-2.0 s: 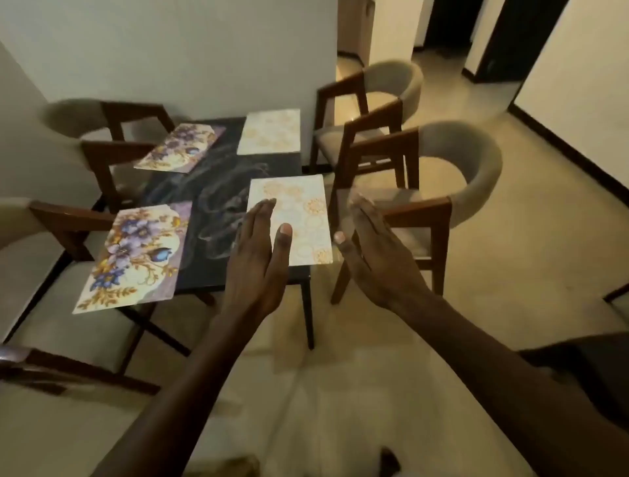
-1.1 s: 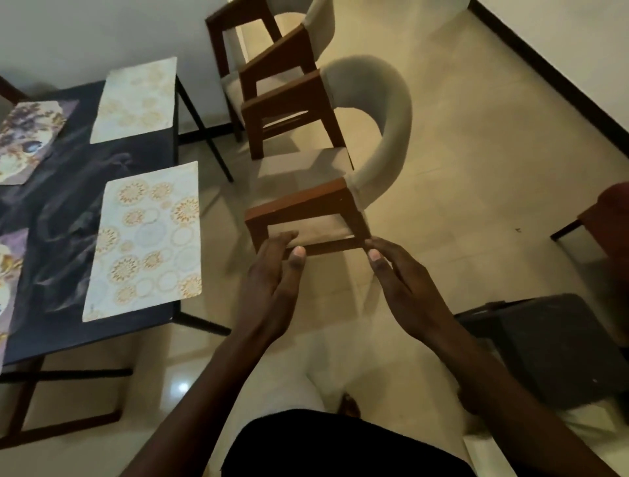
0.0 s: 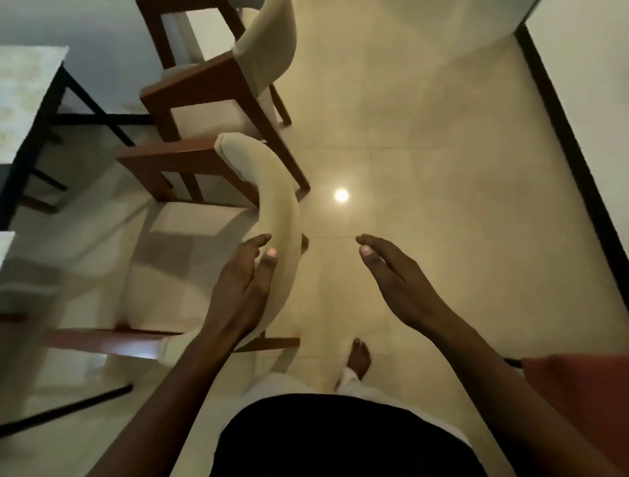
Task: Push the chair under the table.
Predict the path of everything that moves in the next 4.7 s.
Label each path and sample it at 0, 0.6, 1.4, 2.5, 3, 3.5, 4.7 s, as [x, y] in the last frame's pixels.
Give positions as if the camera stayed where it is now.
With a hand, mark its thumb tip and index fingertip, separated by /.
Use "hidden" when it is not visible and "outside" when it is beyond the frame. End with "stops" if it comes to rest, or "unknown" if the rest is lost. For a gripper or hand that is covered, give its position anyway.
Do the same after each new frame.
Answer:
wooden armchair with beige curved back: [197, 256] [197, 256] [218, 256] [191, 285] [174, 307] [172, 321] [175, 325]
left hand: [271, 249]/[269, 231] [256, 252]/[249, 249] [198, 320]/[148, 347] [135, 378]/[132, 398] [100, 417]/[105, 437] [81, 443]/[94, 459] [93, 441]/outside
right hand: [365, 248]/[357, 236] [288, 193]/[275, 174] [229, 161]/[208, 134] [191, 186]/[189, 177] [164, 215]/[166, 203] [159, 228]/[159, 213] [151, 229]/[160, 218]

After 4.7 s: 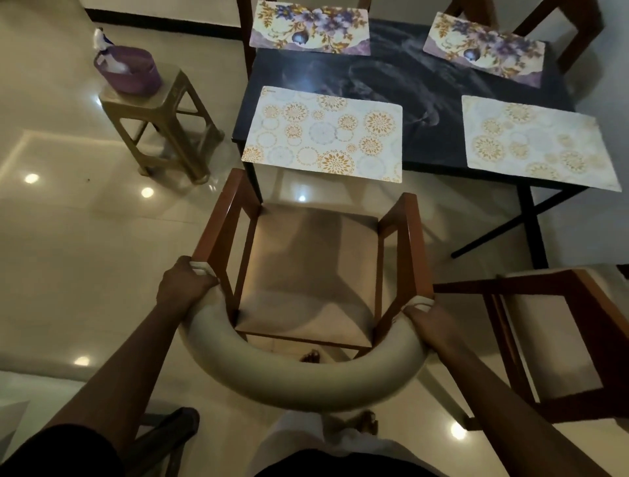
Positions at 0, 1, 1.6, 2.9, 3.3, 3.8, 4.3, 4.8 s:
wooden armchair with beige curved back: [310, 290] [280, 273] stops
wooden armchair with beige curved back: [555, 344] [555, 344] [555, 344] outside outside [589, 343] [535, 320] [510, 308]
left hand: [219, 278]/[196, 267] outside/[535, 466] outside outside outside [611, 357]/[585, 342] [532, 336]/[498, 319] [489, 314]/[447, 299]
right hand: [405, 308]/[418, 313] outside outside outside outside outside outside outside

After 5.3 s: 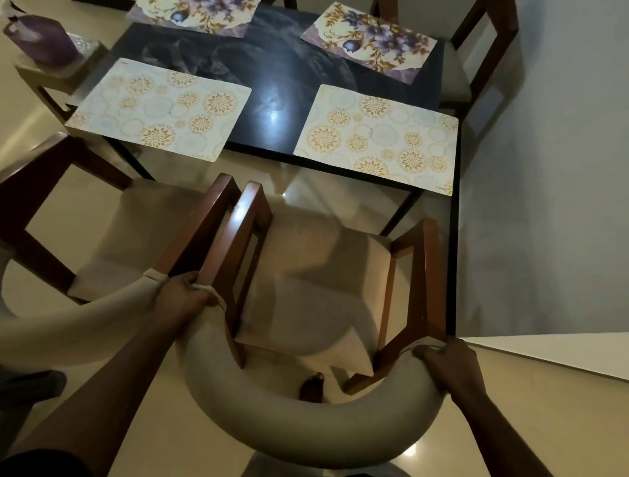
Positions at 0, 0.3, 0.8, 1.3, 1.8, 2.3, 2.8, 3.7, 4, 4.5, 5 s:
left hand: [215, 298]/[201, 278] [214, 298]/[199, 278] [210, 298]/[196, 279] [208, 299]/[195, 282] [205, 309]/[185, 290] [208, 430]/[205, 378] outside/[134, 473] outside outside outside outside
right hand: [417, 344]/[435, 342] [413, 348]/[431, 347] [411, 349]/[430, 344] [405, 356]/[431, 349] [401, 371]/[440, 354] [378, 448]/[407, 416] outside outside outside outside outside

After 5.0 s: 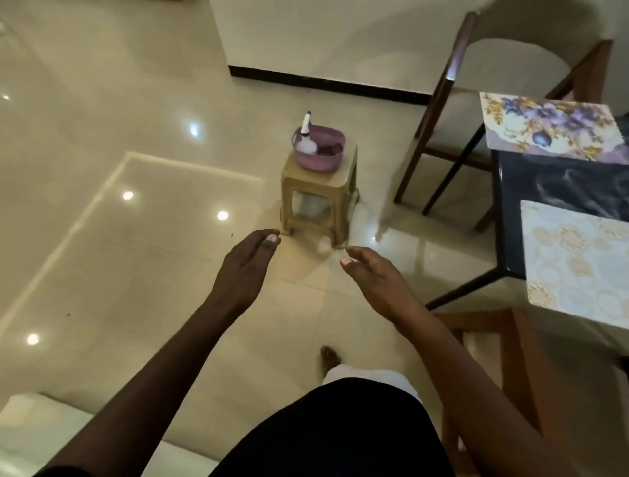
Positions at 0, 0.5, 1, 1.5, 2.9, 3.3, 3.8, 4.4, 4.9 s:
left hand: [271, 235]/[281, 232] [198, 107]/[210, 116] [141, 26]/[154, 36] outside outside outside outside outside/[587, 4] [589, 28]/[609, 34]
right hand: [345, 257]/[345, 245] [259, 117]/[265, 120] [205, 38]/[213, 43] outside outside outside outside outside/[504, 14] [497, 7]/[485, 18]

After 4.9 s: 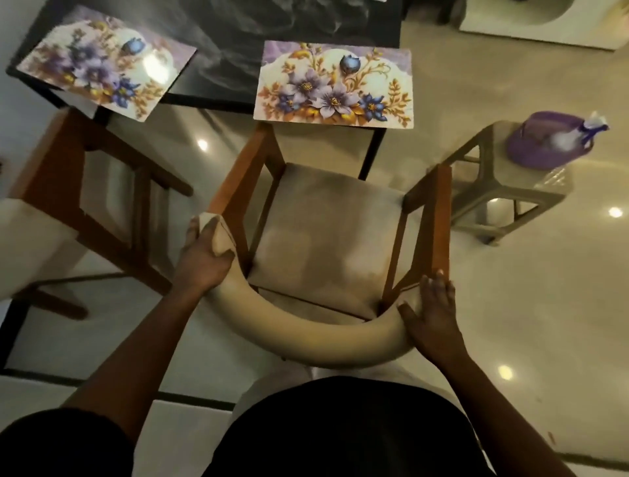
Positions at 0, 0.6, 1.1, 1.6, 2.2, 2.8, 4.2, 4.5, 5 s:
wooden armchair with beige curved back: [329, 251] [327, 250] [321, 252] [306, 257] [279, 259] [282, 253] [281, 253] [281, 251] [299, 246]
left hand: [231, 254]/[216, 218] [232, 255]/[204, 214] [234, 228]/[217, 222] [207, 237]/[193, 231] [166, 250]/[150, 246] [169, 239]/[155, 237] [163, 270]/[129, 243] [169, 290]/[166, 271] [128, 312]/[147, 285]
right hand: [403, 302]/[420, 277] [397, 300]/[443, 277] [413, 282]/[434, 284] [389, 292]/[406, 294] [354, 276]/[373, 275] [354, 272]/[374, 271] [346, 281]/[382, 259] [305, 300]/[333, 277] [141, 305]/[170, 305]

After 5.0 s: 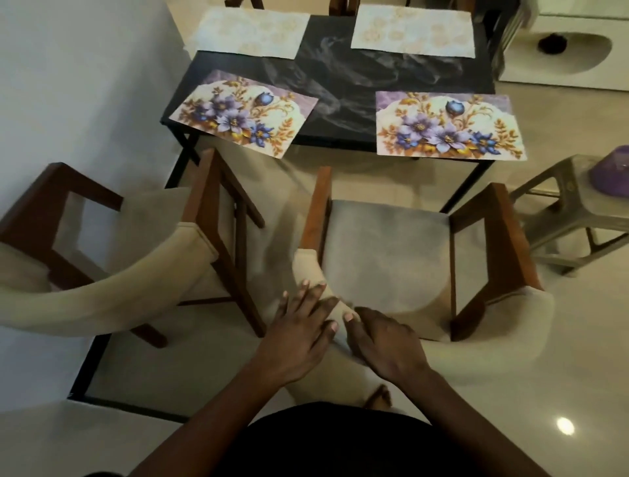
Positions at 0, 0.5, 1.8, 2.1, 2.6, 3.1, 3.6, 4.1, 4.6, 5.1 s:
wooden armchair with beige curved back: [147, 251] [147, 251] [100, 235] [110, 235] [150, 242] [178, 239] [186, 237] stops
left hand: [334, 320]/[334, 297] [191, 262]/[197, 246] [15, 250]/outside [16, 251]/[5, 253] [60, 244]/[52, 245] [95, 234]/[86, 234] [106, 233]/[96, 230] stops
right hand: [349, 313]/[354, 317] [223, 265]/[246, 251] [169, 230]/[191, 225] [179, 235]/[195, 232] [220, 257]/[240, 253] [250, 259]/[273, 254] [266, 257]/[282, 256] [261, 251]/[281, 253] [257, 249]/[281, 251] [264, 253]/[282, 248]

